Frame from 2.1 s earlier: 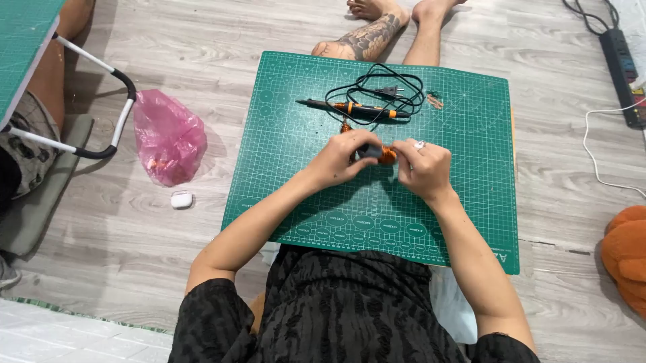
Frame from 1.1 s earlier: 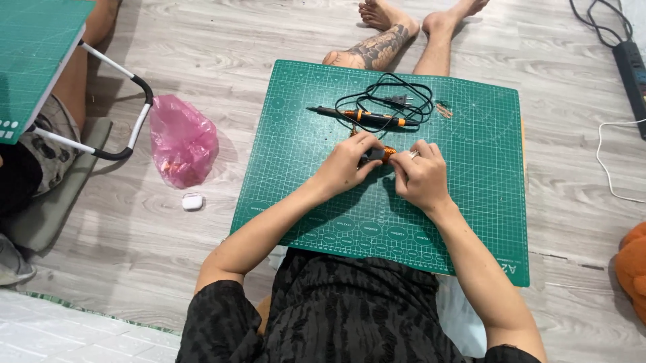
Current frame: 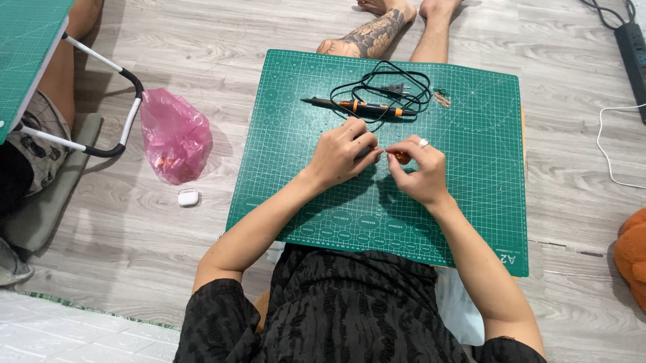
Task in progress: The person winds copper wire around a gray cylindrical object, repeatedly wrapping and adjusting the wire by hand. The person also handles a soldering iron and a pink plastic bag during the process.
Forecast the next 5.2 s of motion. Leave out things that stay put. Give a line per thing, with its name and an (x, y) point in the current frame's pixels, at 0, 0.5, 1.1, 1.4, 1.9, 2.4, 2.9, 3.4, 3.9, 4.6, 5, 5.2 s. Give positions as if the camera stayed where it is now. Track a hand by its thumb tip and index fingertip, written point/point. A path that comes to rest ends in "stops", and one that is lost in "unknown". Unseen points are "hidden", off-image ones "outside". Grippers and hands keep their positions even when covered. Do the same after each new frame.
gray cylinder wound with copper wire: (363, 151) (361, 159) (358, 160) (357, 159) (360, 164) (360, 166) (359, 169) (356, 158) (357, 161) (356, 155) stops
small copper wire coil: (402, 157) (400, 149) (392, 141) (390, 138) (392, 140) (397, 141) (399, 143) (402, 143) (401, 147) (402, 148) (406, 146) (410, 143)
left hand: (380, 147)/(371, 146) (377, 154)/(382, 150) (365, 146)/(382, 141) (366, 147)/(383, 136) (369, 153)/(388, 135) (370, 155)/(388, 141) (369, 159)/(390, 135) (367, 150)/(380, 141) (371, 156)/(385, 141) (372, 142)/(379, 143) stops
right hand: (389, 152)/(387, 152) (388, 149)/(390, 141) (391, 150)/(393, 129) (398, 144)/(398, 126) (389, 150)/(393, 131) (389, 147)/(395, 132) (391, 148)/(399, 135) (394, 149)/(406, 139) (394, 152)/(404, 145) (392, 152)/(405, 143) (399, 147)/(412, 144) (402, 145)/(414, 141)

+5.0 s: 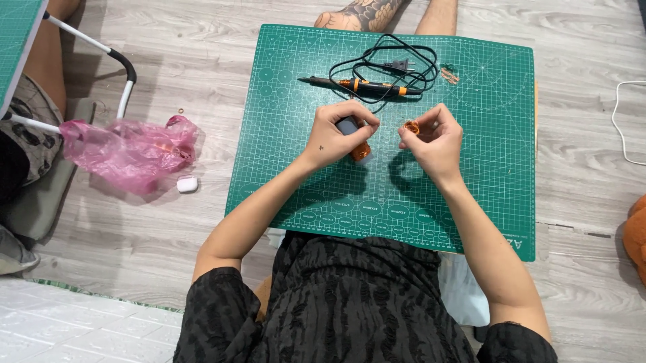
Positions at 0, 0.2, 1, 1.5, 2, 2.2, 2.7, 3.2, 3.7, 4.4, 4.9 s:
gray cylinder wound with copper wire: (354, 140) (353, 140) (279, 85) (244, 71) (242, 71) (243, 71) (322, 111) (359, 145) (367, 160) (369, 131) (379, 130)
small copper wire coil: (411, 128) (415, 124) (418, 116) (424, 113) (428, 114) (432, 113) (436, 128) (446, 120) stops
left hand: (373, 127)/(378, 125) (375, 128)/(379, 125) (282, 59)/(278, 54) (241, 46)/(240, 44) (240, 46)/(239, 45) (243, 46)/(241, 45) (336, 94)/(338, 92) (375, 140)/(383, 138) (380, 167)/(383, 122) (374, 135)/(370, 113) (377, 129)/(384, 105)
right hand: (403, 128)/(417, 125) (407, 126)/(420, 122) (416, 120)/(423, 114) (421, 118)/(428, 114) (422, 118)/(431, 115) (425, 116)/(434, 114) (425, 127)/(435, 95) (386, 142)/(382, 130) (385, 144)/(383, 139) (390, 138)/(387, 140) (393, 132)/(391, 138)

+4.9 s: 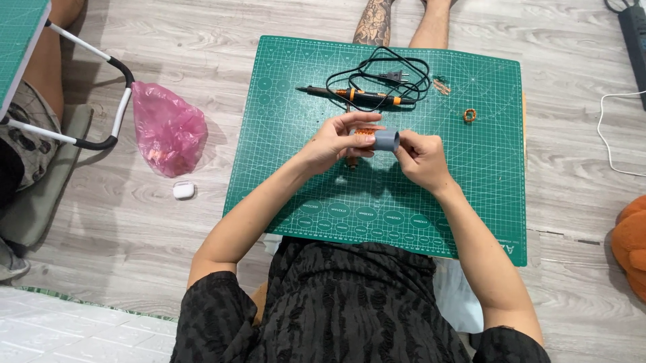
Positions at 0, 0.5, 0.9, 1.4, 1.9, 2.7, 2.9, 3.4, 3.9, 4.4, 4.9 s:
gray cylinder wound with copper wire: (376, 139) (382, 151) (375, 135) (383, 134) (368, 142) (382, 152) (378, 145) (371, 121) (374, 123) (378, 150) (369, 125)
small copper wire coil: (469, 116) (469, 116) (469, 116) (475, 157) (467, 149) hidden hidden hidden hidden hidden hidden
left hand: (373, 138)/(380, 116) (380, 150)/(386, 125) (379, 141)/(383, 128) (379, 136)/(377, 112) (376, 150)/(381, 134) (381, 156)/(385, 130) (383, 155)/(384, 137) (373, 128)/(364, 116) (375, 127)/(361, 121) (381, 157)/(381, 138) (376, 129)/(366, 121)
right hand: (388, 141)/(387, 146) (392, 141)/(387, 139) (394, 139)/(390, 141) (388, 140)/(383, 150) (389, 141)/(387, 144) (396, 139)/(387, 137) (395, 139)/(388, 137) (386, 147)/(376, 148) (380, 152)/(369, 153) (396, 139)/(394, 140) (385, 144)/(379, 152)

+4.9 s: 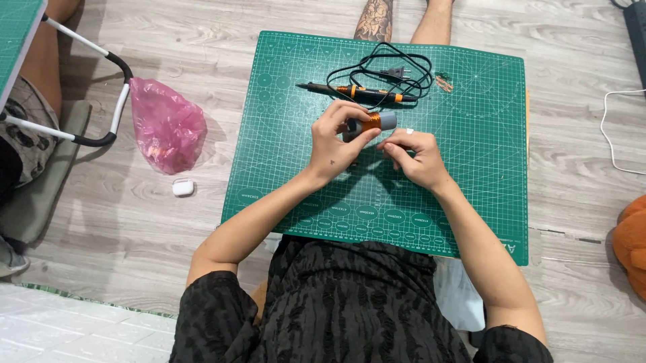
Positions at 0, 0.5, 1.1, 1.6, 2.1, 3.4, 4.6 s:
gray cylinder wound with copper wire: (371, 122) (382, 130) (388, 147) (370, 125) (365, 122) (358, 120) (363, 128)
left hand: (378, 127)/(369, 118) (385, 140)/(390, 111) (392, 157)/(402, 128) (379, 134)/(385, 110) (375, 127)/(375, 107) (377, 133)/(369, 101) (383, 138)/(376, 113)
right hand: (388, 142)/(381, 150) (391, 138)/(384, 143) (395, 153)/(399, 161) (396, 142)/(403, 120) (401, 139)/(408, 126) (395, 143)/(394, 137) (392, 146)/(386, 143)

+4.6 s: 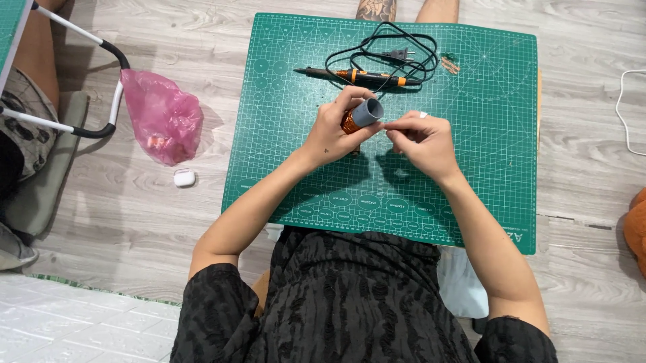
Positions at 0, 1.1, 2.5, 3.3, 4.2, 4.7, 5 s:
gray cylinder wound with copper wire: (360, 115) (356, 106) (344, 99) (325, 84) (337, 89) (337, 92) (327, 85)
left hand: (381, 124)/(374, 99) (374, 113)/(367, 91) (363, 100)/(352, 79) (347, 87)/(332, 67) (355, 97)/(346, 74) (353, 99)/(344, 77) (346, 87)/(334, 66)
right hand: (392, 133)/(386, 129) (378, 146)/(375, 151) (397, 117)/(391, 117) (400, 121)/(397, 113) (386, 144)/(382, 142) (416, 110)/(420, 112) (405, 112)/(408, 103)

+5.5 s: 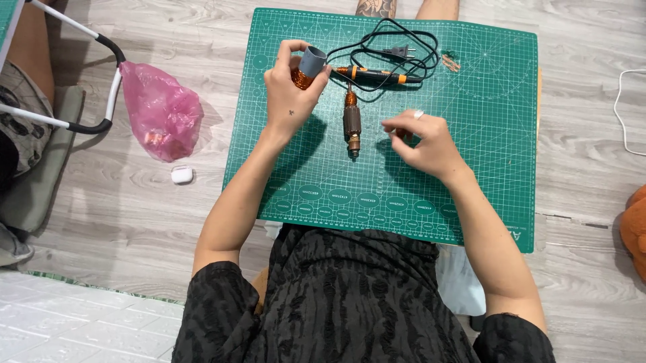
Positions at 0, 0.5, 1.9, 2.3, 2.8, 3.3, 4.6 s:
gray cylinder wound with copper wire: (308, 68) (302, 64) (251, 41) (244, 41) (253, 30) (284, 43) (163, 22)
left hand: (328, 69)/(312, 49) (321, 65)/(306, 45) (272, 37)/(249, 21) (262, 38)/(245, 30) (268, 26)/(252, 21) (298, 33)/(290, 35) (172, 7)/(167, 11)
right hand: (394, 137)/(382, 125) (395, 136)/(382, 110) (443, 86)/(448, 71) (451, 90)/(438, 88) (491, 86)/(500, 116) (489, 76)/(495, 107) (550, 49)/(560, 84)

